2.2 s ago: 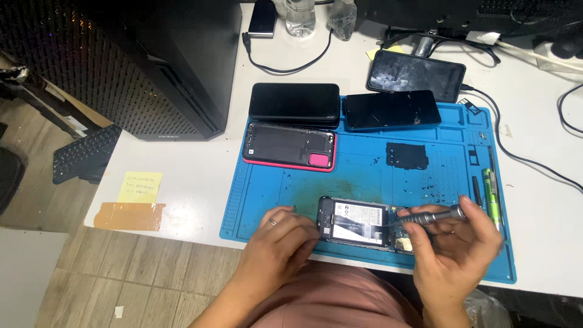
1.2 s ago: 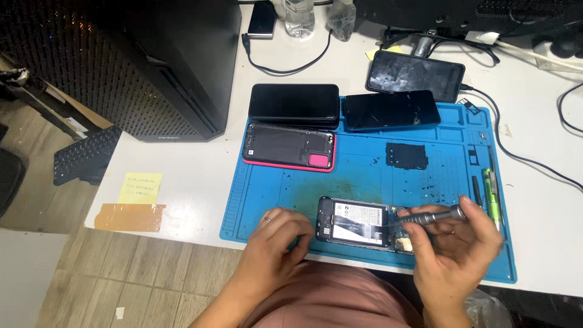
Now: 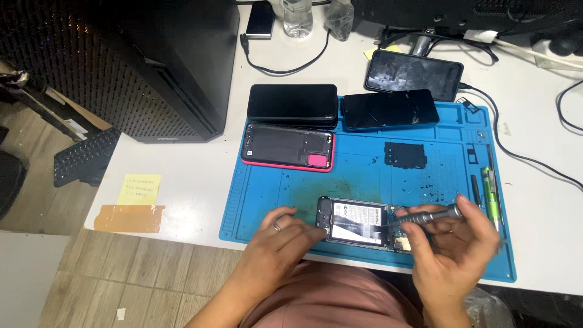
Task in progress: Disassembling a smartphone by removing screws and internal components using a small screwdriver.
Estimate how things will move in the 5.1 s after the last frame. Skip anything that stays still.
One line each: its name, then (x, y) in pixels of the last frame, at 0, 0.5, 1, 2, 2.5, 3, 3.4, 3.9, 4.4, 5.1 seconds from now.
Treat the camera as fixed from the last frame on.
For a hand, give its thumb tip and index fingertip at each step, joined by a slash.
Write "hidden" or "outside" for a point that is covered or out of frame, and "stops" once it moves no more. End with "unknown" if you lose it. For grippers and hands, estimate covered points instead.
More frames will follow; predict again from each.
silver precision screwdriver: (424, 217) (425, 218) (425, 218) (425, 218) (426, 218) (425, 218) (424, 218) (425, 219) (424, 217) (403, 221)
left hand: (311, 239)/(326, 235) (313, 241)/(326, 239) (311, 233)/(322, 237) (311, 239)/(322, 235) (311, 238)/(317, 239) (314, 239)/(313, 246) (314, 237)/(311, 244) (316, 237)/(313, 237) (339, 168)/(342, 152) (363, 126)/(374, 81)
right hand: (405, 222)/(460, 201) (405, 222)/(461, 203) (404, 222)/(460, 202) (405, 224)/(461, 204) (405, 224)/(464, 203) (404, 223)/(460, 201) (404, 223)/(459, 203) (404, 224)/(461, 204) (403, 221)/(458, 198) (400, 229)/(417, 192)

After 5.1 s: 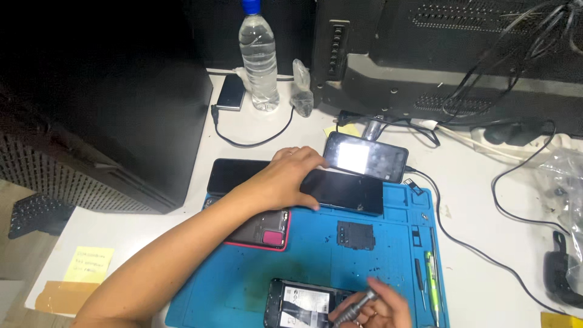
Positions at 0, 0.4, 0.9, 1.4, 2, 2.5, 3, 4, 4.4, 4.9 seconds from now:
silver precision screwdriver: (353, 309) (363, 304) (378, 296) (379, 294) (370, 297) (312, 321) (293, 327) (284, 322) stops
left hand: (317, 212)/(328, 169) (346, 182)/(350, 144) (321, 215)/(325, 172) outside/(214, 276) (211, 320)/(205, 275) outside/(284, 314) outside/(280, 313) outside/(274, 307) outside/(273, 307) outside/(272, 313)

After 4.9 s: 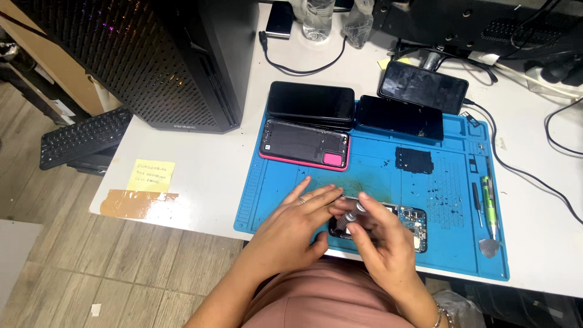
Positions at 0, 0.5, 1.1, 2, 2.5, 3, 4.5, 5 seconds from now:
silver precision screwdriver: (353, 214) (348, 216) (346, 217) (369, 215) (430, 205) (430, 209) (415, 211) (364, 196)
left hand: (322, 233)/(346, 204) (318, 231)/(342, 193) (292, 219)/(328, 183) (286, 197)/(305, 180) (315, 173)/(315, 176) (327, 175)/(325, 175) (336, 220)/(339, 217) (329, 220)/(339, 217)
right hand: (351, 229)/(364, 196) (344, 230)/(354, 199) (343, 230)/(348, 202) (365, 226)/(390, 197) (429, 210)/(464, 182) (428, 215)/(463, 185) (410, 220)/(449, 187) (359, 209)/(385, 175)

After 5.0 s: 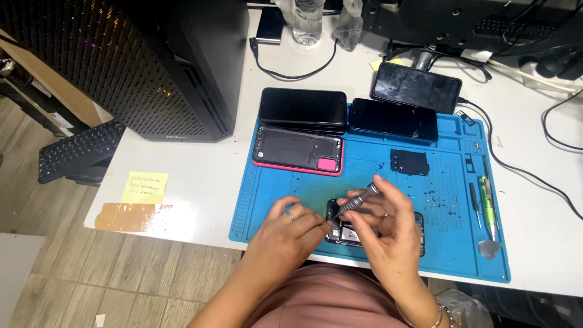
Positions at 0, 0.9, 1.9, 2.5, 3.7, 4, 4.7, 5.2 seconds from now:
silver precision screwdriver: (355, 202) (352, 204) (344, 206) (345, 206) (423, 217) stops
left hand: (321, 227)/(331, 224) (325, 226)/(323, 226) (311, 212)/(309, 212) (305, 211)/(304, 212) (311, 189)/(309, 194) (315, 189)/(314, 195) (321, 188)/(320, 185) (324, 186)/(323, 183)
right hand: (350, 216)/(375, 180) (346, 219)/(370, 184) (329, 221)/(353, 192) (335, 223)/(354, 191) (403, 227)/(453, 199) stops

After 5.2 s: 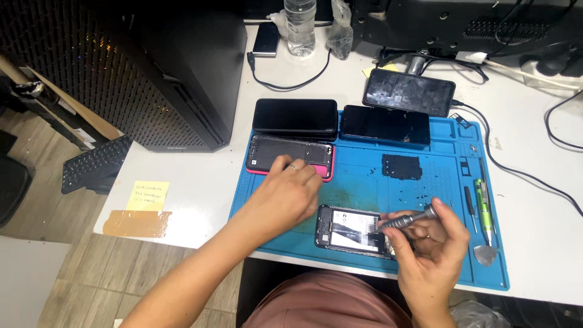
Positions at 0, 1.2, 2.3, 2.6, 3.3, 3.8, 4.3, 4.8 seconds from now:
silver precision screwdriver: (404, 221) (404, 221) (399, 221) (400, 221) (395, 221) (346, 206) (342, 206) (338, 213)
left hand: (313, 191)/(312, 188) (324, 229)/(325, 227) (312, 232)/(323, 231) (312, 232)/(322, 232) (315, 233)/(321, 233) (323, 244)/(317, 235) stops
right hand: (390, 231)/(435, 201) (388, 232)/(432, 204) (383, 230)/(429, 202) (384, 230)/(430, 202) (380, 231)/(424, 201) (334, 221)/(362, 182) (331, 221)/(358, 182) (330, 224)/(346, 197)

